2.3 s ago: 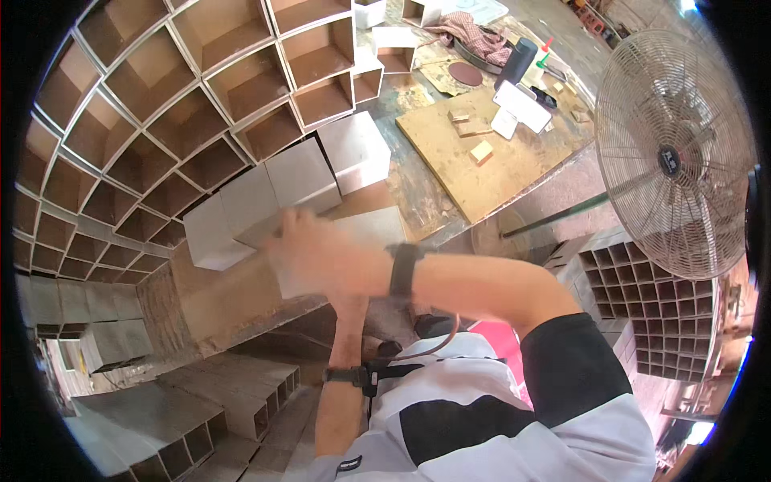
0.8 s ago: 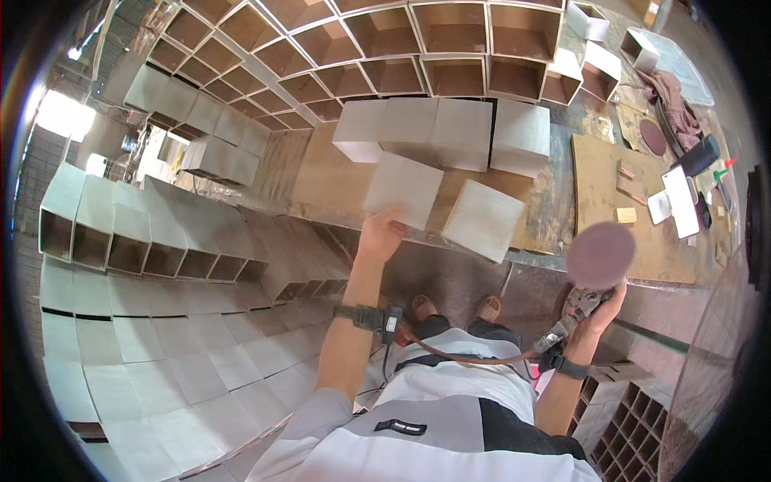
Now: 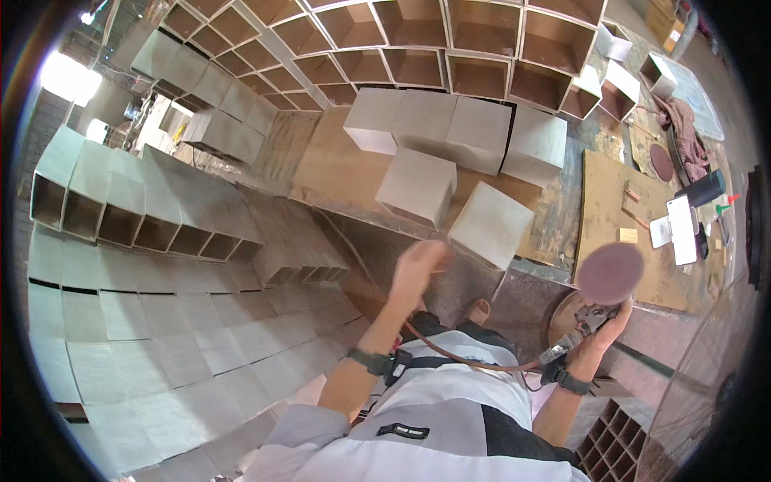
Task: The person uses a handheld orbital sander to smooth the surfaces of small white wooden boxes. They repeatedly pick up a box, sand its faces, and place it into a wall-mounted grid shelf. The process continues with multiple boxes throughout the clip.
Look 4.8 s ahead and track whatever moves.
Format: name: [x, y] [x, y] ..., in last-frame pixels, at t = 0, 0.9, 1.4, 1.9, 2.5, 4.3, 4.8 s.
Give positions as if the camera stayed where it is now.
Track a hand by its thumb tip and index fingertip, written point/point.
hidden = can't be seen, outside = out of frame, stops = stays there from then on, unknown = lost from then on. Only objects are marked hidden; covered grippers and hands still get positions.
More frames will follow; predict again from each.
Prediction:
handheld orbital sander: [608, 280] [622, 277] [617, 251] [508, 191] [438, 165] [549, 189] [595, 290]
small white wooden box: [417, 187] [417, 187] [422, 186] [439, 199] [442, 211] [433, 199] [429, 189]
small white wooden box: [492, 224] [481, 197] [484, 201] [497, 214] [511, 242] [496, 222] [487, 204]
left hand: [437, 244]/[442, 245] [517, 234]/[503, 230] [465, 215]/[453, 199] [471, 234]/[469, 227] [487, 249]/[480, 217] [466, 233]/[468, 220] [444, 226]/[440, 212]
right hand: [631, 296]/[615, 284] [640, 289]/[638, 268] [631, 263]/[644, 232] [519, 199]/[530, 150] [438, 172]/[439, 138] [544, 189]/[555, 165] [597, 295]/[616, 283]

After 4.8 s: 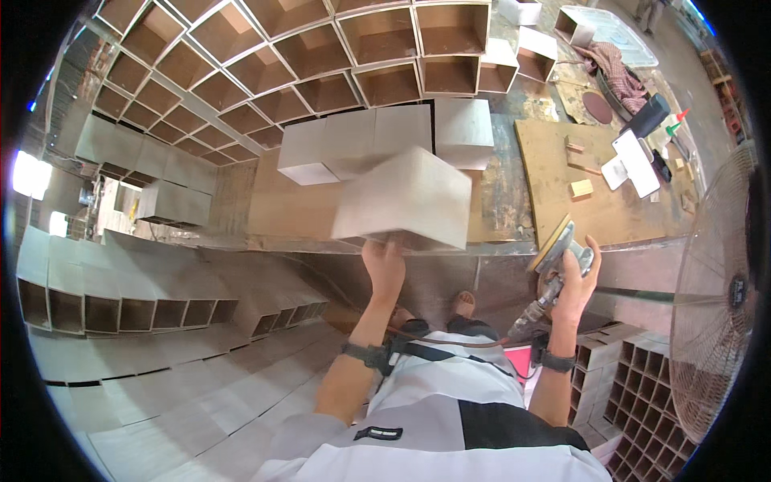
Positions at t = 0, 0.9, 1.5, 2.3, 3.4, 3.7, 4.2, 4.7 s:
handheld orbital sander: [564, 251] [465, 186] [370, 182] [354, 226] [414, 247] [420, 259] [544, 169] [565, 178]
small white wooden box: [373, 205] [368, 201] [385, 216] [366, 201] [381, 215] [379, 215] [366, 210] [316, 232]
small white wooden box: [434, 202] [431, 212] [454, 239] [455, 218] [446, 217] [443, 220] [431, 224] [377, 236]
left hand: [397, 235]/[391, 223] [411, 231]/[401, 214] [432, 249]/[415, 223] [423, 232]/[402, 210] [418, 244]/[412, 228] [415, 241]/[410, 226] [400, 247]/[399, 240] [344, 268]/[344, 254]
right hand: [567, 254]/[584, 237] [476, 196]/[476, 144] [372, 199]/[362, 167] [364, 226]/[360, 201] [425, 239]/[425, 214] [429, 256]/[429, 232] [542, 179]/[568, 141] [570, 186]/[557, 178]

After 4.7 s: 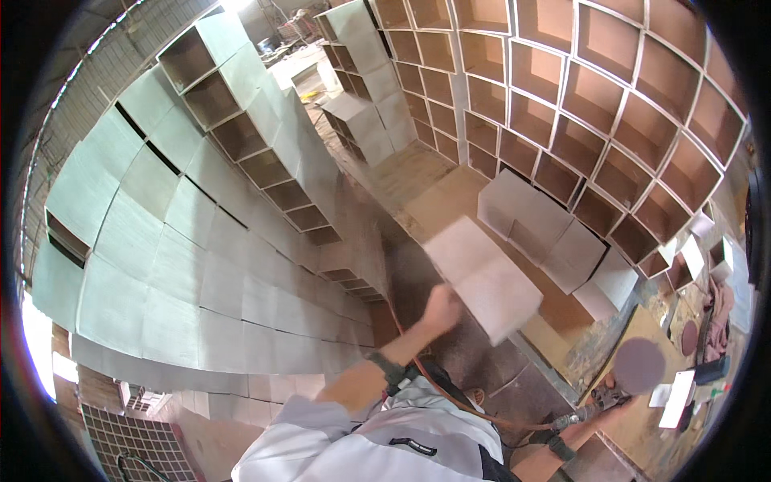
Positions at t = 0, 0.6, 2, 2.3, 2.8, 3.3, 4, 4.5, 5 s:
handheld orbital sander: [636, 370] [624, 364] [597, 391] [599, 393] [596, 396] [597, 402] [595, 402] [598, 399] [604, 396]
small white wooden box: [464, 255] [321, 89] hidden hidden hidden hidden hidden hidden hidden
small white wooden box: [501, 299] [347, 111] hidden hidden hidden hidden hidden hidden hidden
small white wooden box: [502, 202] [502, 202] [502, 202] [492, 194] [484, 202] [474, 194] stops
small white wooden box: [538, 227] [538, 227] [538, 227] [538, 227] [538, 227] [538, 227] [533, 239] [519, 247] [528, 231]
left hand: [459, 298]/[469, 289] [312, 96]/[318, 87] [492, 197]/[489, 190] [464, 193]/[464, 195] [480, 211]/[475, 175] [519, 231]/[528, 195] [516, 237]/[512, 209] [503, 266]/[520, 231] [499, 227]/[518, 206]
right hand: [634, 377]/[631, 366] [629, 362]/[625, 355] [598, 413]/[597, 398] [598, 415]/[593, 399] [598, 421]/[596, 404] [599, 427]/[599, 412] [599, 426]/[599, 410] [607, 420]/[605, 404] [615, 414]/[613, 397]

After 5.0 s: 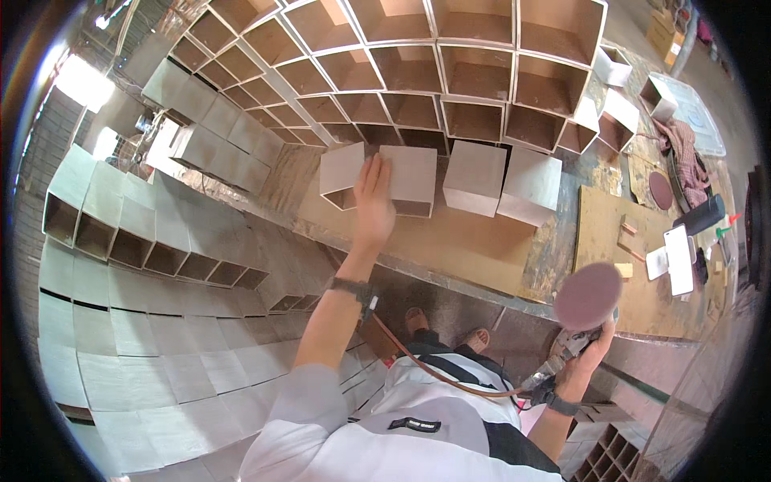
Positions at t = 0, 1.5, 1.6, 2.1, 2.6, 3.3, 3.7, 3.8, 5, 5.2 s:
handheld orbital sander: [588, 300] [527, 252] [515, 247] [527, 240] [444, 242] [416, 238] [502, 232] [472, 275] [505, 253] [497, 261]
small white wooden box: [343, 176] [460, 237] [462, 239] [459, 236] [446, 235] [459, 234] [459, 242] [451, 243] [448, 237] [448, 236]
small white wooden box: [408, 181] [513, 272] [514, 274] [514, 260] [528, 254] [528, 259] [510, 279] [516, 256] [490, 261] [494, 248]
left hand: [382, 192]/[387, 162] [483, 283]/[480, 272] [486, 285]/[484, 276] [490, 272]/[487, 265] [489, 270]/[486, 251] [486, 280]/[486, 254] [488, 277]/[487, 252] [486, 272]/[484, 248] [479, 272]/[480, 252] [476, 272]/[478, 253]
right hand: [611, 314]/[599, 297] [531, 257]/[552, 212] [521, 251]/[541, 202] [530, 245]/[553, 198] [449, 253]/[448, 212] [423, 247]/[426, 220] [490, 243]/[504, 225] [478, 272]/[491, 255] [502, 259]/[514, 244] [501, 266]/[508, 243]

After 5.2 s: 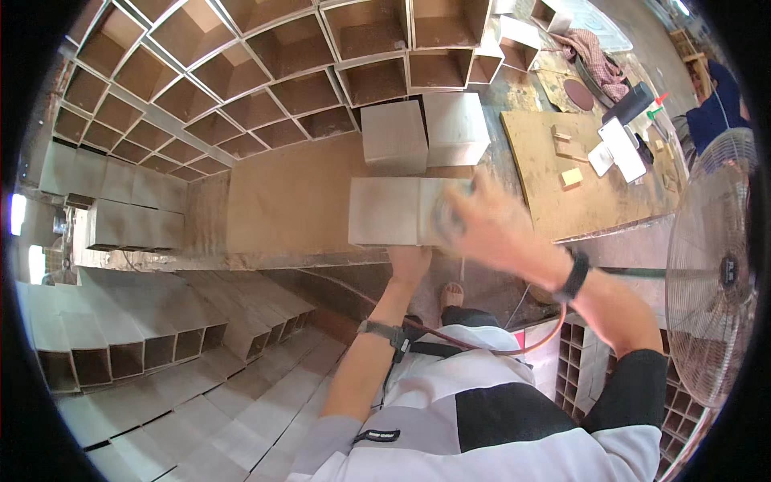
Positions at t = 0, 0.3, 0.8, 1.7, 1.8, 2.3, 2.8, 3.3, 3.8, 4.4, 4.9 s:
handheld orbital sander: [451, 216] [526, 168] [557, 232] [459, 188] [409, 207] [351, 237] [362, 209] [441, 190] [457, 206] [483, 195] [577, 206]
small white wooden box: [384, 212] [381, 209] [352, 189] [362, 198] [378, 213] [377, 200] [363, 229] [384, 215] [385, 215] [384, 215] [355, 212]
small white wooden box: [436, 205] [449, 211] [414, 205] [426, 212] [452, 239] [467, 213] [470, 213] [454, 238] [451, 236] [451, 227] [445, 225]
left hand: [427, 235]/[422, 216] [424, 235]/[416, 223] [391, 230]/[397, 224] [409, 232]/[400, 215] [429, 238]/[418, 218] [428, 239]/[423, 216] [433, 241]/[421, 212] [430, 241]/[421, 220] [427, 244]/[424, 223] [421, 241]/[418, 222] [361, 235]/[353, 213]
right hand: [456, 218]/[454, 193] [527, 165]/[534, 137] [563, 234]/[576, 214] [467, 201]/[466, 152] [419, 215]/[408, 179] [362, 229]/[351, 205] [367, 209]/[366, 184] [442, 189]/[443, 165] [457, 215]/[455, 186] [482, 201]/[487, 171] [595, 208]/[599, 192]

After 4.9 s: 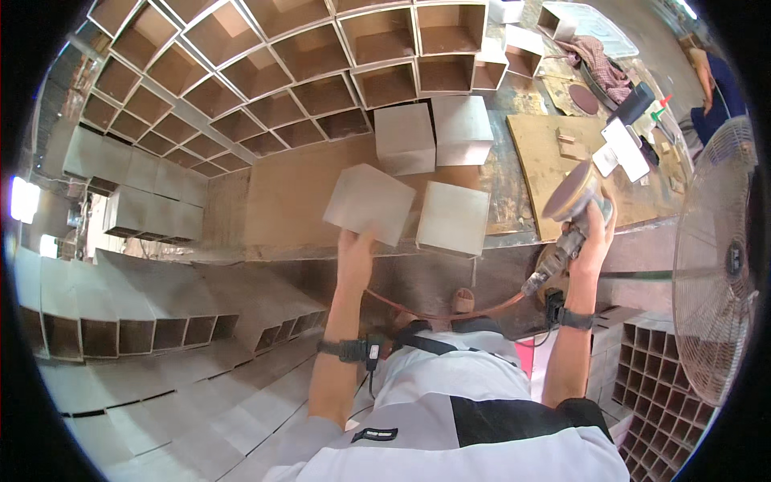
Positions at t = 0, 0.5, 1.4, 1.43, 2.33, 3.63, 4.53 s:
handheld orbital sander: [578, 200] [577, 222] [581, 224] [580, 224] [560, 200] [373, 222] [465, 189]
small white wooden box: [369, 205] [370, 198] [370, 198] [370, 198] [371, 196] [383, 234] [400, 216]
small white wooden box: [453, 218] [453, 218] [429, 189] [430, 189] [434, 195] [476, 200] [464, 222]
left hand: [374, 227]/[367, 208] [384, 244]/[385, 247] [461, 209]/[461, 219] [462, 209]/[462, 219] [415, 222]/[412, 224] [455, 244]/[442, 221] [448, 246]/[441, 225]
right hand: [595, 201]/[600, 187] [595, 236]/[576, 221] [597, 233]/[582, 225] [596, 233]/[581, 225] [590, 198]/[571, 190] [383, 217]/[373, 190] [464, 204]/[463, 174]

